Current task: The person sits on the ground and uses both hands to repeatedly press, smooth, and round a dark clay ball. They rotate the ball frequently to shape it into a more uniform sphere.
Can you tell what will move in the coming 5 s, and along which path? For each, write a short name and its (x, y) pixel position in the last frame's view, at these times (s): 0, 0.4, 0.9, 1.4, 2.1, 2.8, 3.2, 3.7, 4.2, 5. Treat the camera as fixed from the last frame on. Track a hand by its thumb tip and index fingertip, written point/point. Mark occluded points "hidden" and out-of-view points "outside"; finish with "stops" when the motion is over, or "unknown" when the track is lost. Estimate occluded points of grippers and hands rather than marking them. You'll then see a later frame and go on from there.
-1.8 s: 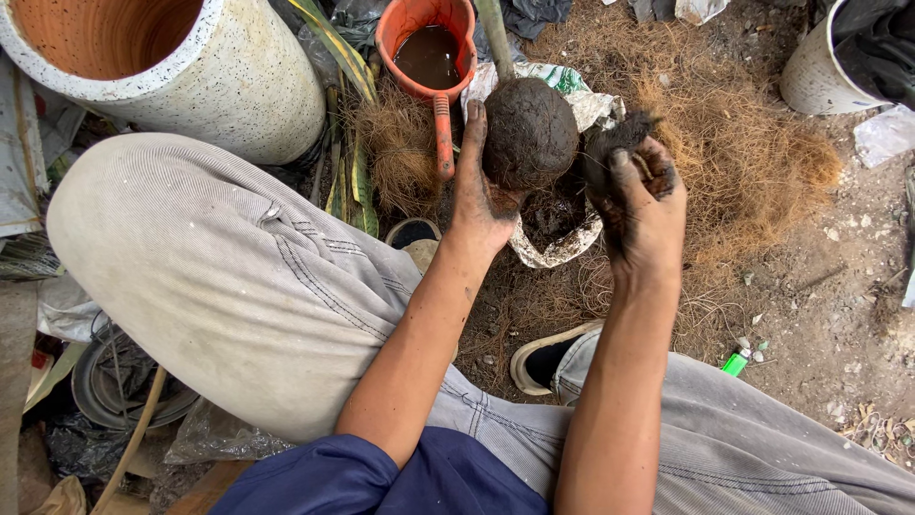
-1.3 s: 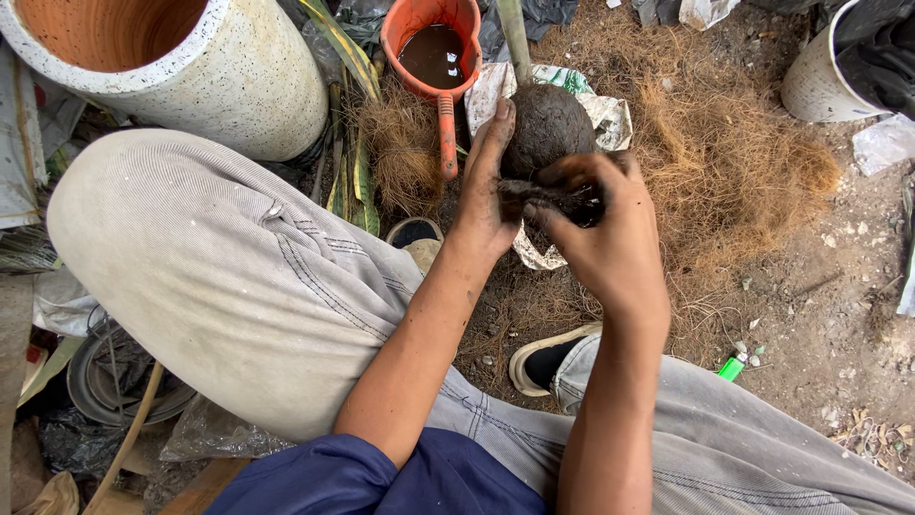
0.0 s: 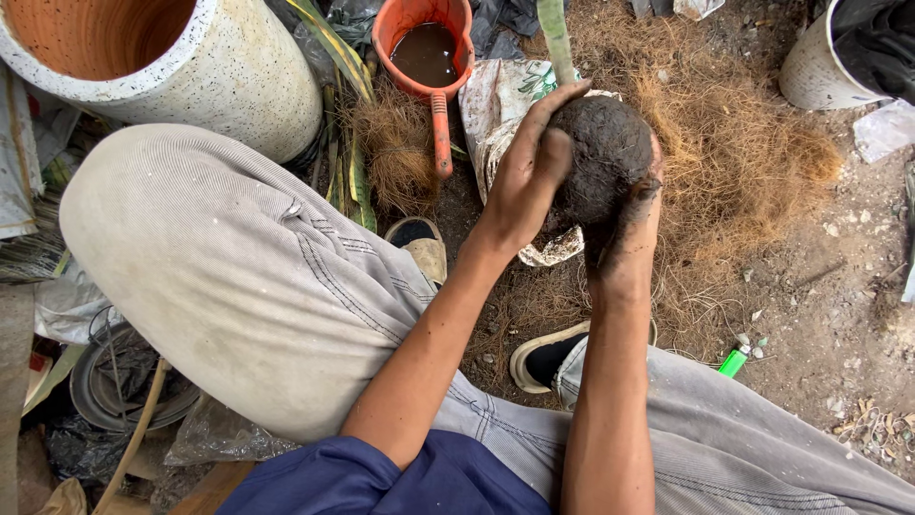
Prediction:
dark clay ball with snake plant leaf: (600, 154) (604, 154) (601, 160) (619, 196) (624, 194) (615, 185) (593, 176) (632, 181) (622, 172) (619, 206)
left hand: (562, 144)/(580, 89) (599, 183)/(581, 95) (599, 186)/(586, 101) (630, 232)/(603, 129) (634, 197)/(615, 127) (588, 155)/(599, 125) (546, 135)/(571, 108) (643, 258)/(619, 116) (592, 162)/(600, 107) (612, 191)/(621, 152)
right hand: (656, 172)/(635, 135) (683, 178)/(651, 128) (627, 216)/(653, 143) (694, 222)/(636, 164) (652, 207)/(656, 173) (611, 211)/(651, 166) (620, 215)/(637, 160) (720, 208)/(667, 166) (626, 221)/(653, 159) (666, 205)/(645, 177)

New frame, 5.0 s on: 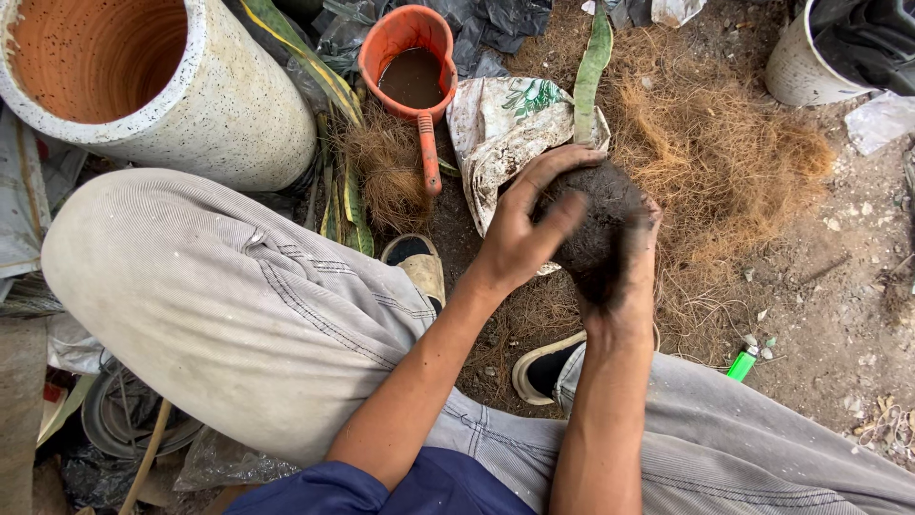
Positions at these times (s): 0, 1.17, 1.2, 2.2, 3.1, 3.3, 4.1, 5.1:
dark clay ball with snake plant leaf: (593, 215) (573, 212) (565, 208) (594, 236) (587, 232) (597, 251) (588, 253) (593, 241)
left hand: (579, 201)/(591, 162) (565, 188)/(569, 151) (554, 179)/(563, 151) (617, 273)/(602, 177) (502, 230)/(557, 173) (595, 288)/(607, 200) (590, 249)/(606, 212) (553, 206)/(571, 183)
right hand: (636, 212)/(623, 183) (662, 210)/(611, 174) (661, 212)/(610, 175) (665, 208)/(625, 187) (693, 206)/(617, 172) (655, 211)/(620, 190) (645, 202)/(622, 190) (667, 206)/(628, 187)

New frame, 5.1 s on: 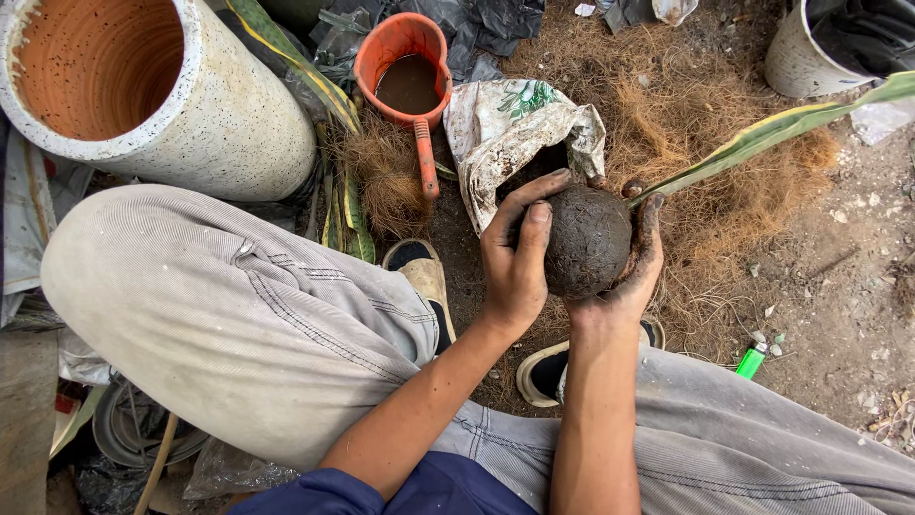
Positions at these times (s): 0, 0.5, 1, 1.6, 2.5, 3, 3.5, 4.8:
dark clay ball with snake plant leaf: (583, 240) (588, 254) (573, 249) (562, 220) (585, 209) (601, 202) (572, 218) (546, 219)
left hand: (540, 207)/(559, 183) (588, 234)/(607, 211) (499, 195)/(554, 192) (499, 184)/(533, 167) (539, 161)/(572, 158) (554, 147)/(577, 131) (576, 178)/(581, 144) (535, 170)/(555, 144)
right hand: (658, 203)/(618, 186) (645, 201)/(628, 189) (675, 205)/(608, 184) (643, 194)/(587, 171) (659, 182)/(616, 171) (677, 172)/(625, 157) (627, 179)/(606, 166) (599, 220)/(575, 169)

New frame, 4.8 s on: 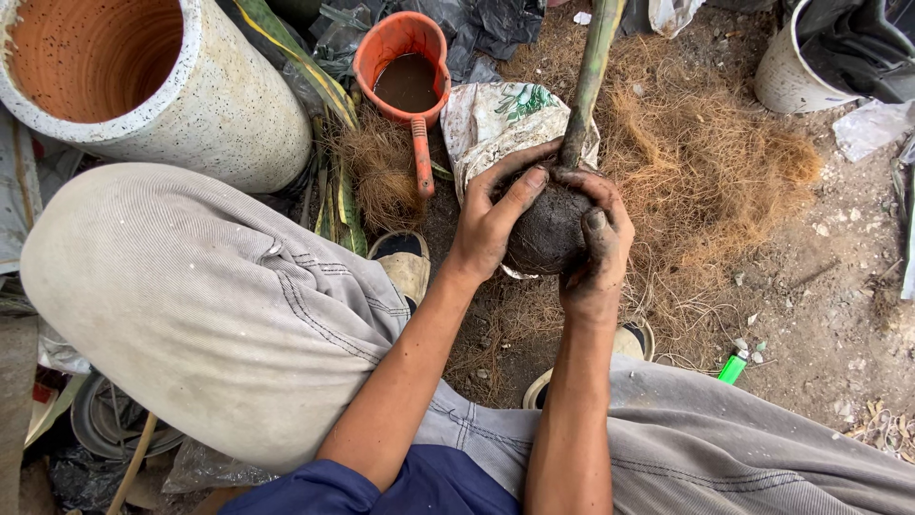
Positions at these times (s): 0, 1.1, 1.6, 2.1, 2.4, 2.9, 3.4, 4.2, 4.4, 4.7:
dark clay ball with snake plant leaf: (548, 223) (563, 223) (564, 214) (574, 217) (594, 220) (595, 227) (608, 228) (599, 215) stops
left hand: (538, 174)/(558, 148) (572, 212)/(579, 179) (486, 185)/(525, 131) (539, 178)/(571, 178) (565, 219)/(598, 150) (608, 221)/(613, 183) (605, 215)/(622, 179) (598, 266)/(618, 159) (613, 237)/(615, 164) (607, 248)/(617, 157)
right hand: (602, 227)/(578, 174) (637, 209)/(620, 160) (655, 200)/(618, 153) (684, 202)/(621, 162) (673, 198)/(621, 168) (671, 205)/(621, 175) (687, 207)/(633, 169) (673, 197)/(627, 164) stops

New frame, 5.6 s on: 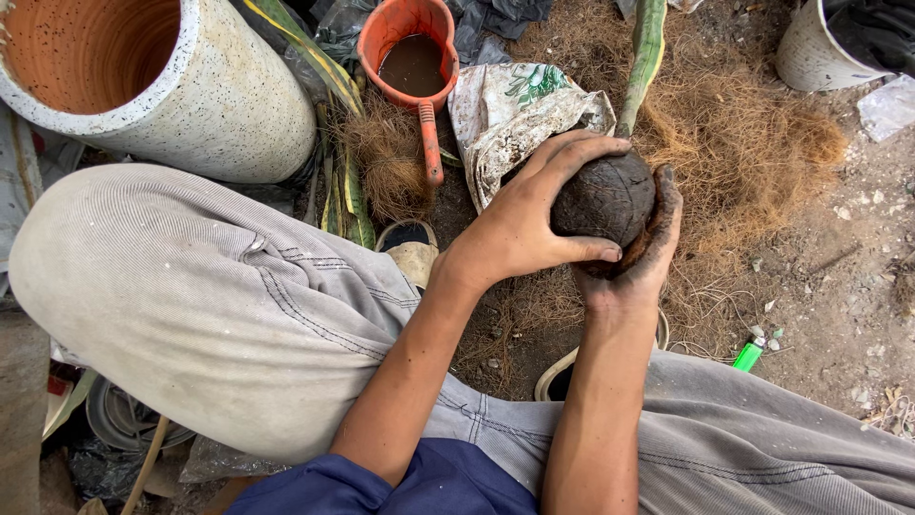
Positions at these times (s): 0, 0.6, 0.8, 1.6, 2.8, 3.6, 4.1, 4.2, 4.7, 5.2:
dark clay ball with snake plant leaf: (600, 203) (591, 206) (591, 201) (589, 213) (571, 221) (529, 217) (553, 227) (553, 225) (566, 219) (592, 218)
left hand: (619, 262)/(624, 141) (587, 266)/(612, 147) (607, 264)/(607, 142) (537, 191)/(589, 165) (552, 205)/(578, 176) (448, 172)/(512, 161) (494, 180)/(536, 173) (493, 181)/(533, 170) (518, 182)/(536, 145) (549, 172)/(576, 147)
right hand: (675, 188)/(631, 161) (666, 188)/(617, 161) (663, 182)/(616, 156) (685, 190)/(622, 159) (640, 185)/(605, 165) (606, 181)/(577, 165) (621, 180)/(619, 166) (621, 183)/(622, 168) (623, 183)/(598, 166) (673, 190)/(636, 169)

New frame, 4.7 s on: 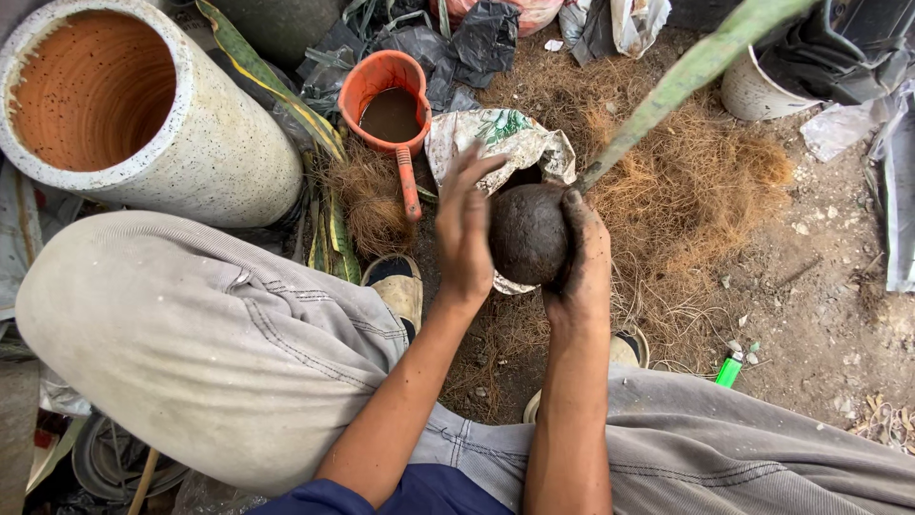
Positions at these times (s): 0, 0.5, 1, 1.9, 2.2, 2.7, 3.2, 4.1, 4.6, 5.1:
dark clay ball with snake plant leaf: (530, 235) (554, 233) (521, 220) (534, 232) (553, 237) (527, 233) (556, 228) (556, 240) (543, 239) (538, 237)
left hand: (480, 202)/(497, 169) (509, 192)/(536, 170) (467, 193)/(508, 175) (494, 217)/(522, 178) (499, 220)/(499, 147) (466, 206)/(507, 180) (424, 183)/(442, 128) (557, 233)/(569, 188) (543, 200)/(555, 179) (482, 175)/(485, 123)
right hand: (576, 199)/(556, 186) (622, 204)/(590, 187) (626, 202)/(581, 182) (619, 205)/(575, 199) (618, 218)/(589, 208) (625, 210)/(577, 185) (615, 213)/(586, 197) (628, 213)/(578, 193) (603, 208)/(569, 194) (589, 210)/(562, 191)

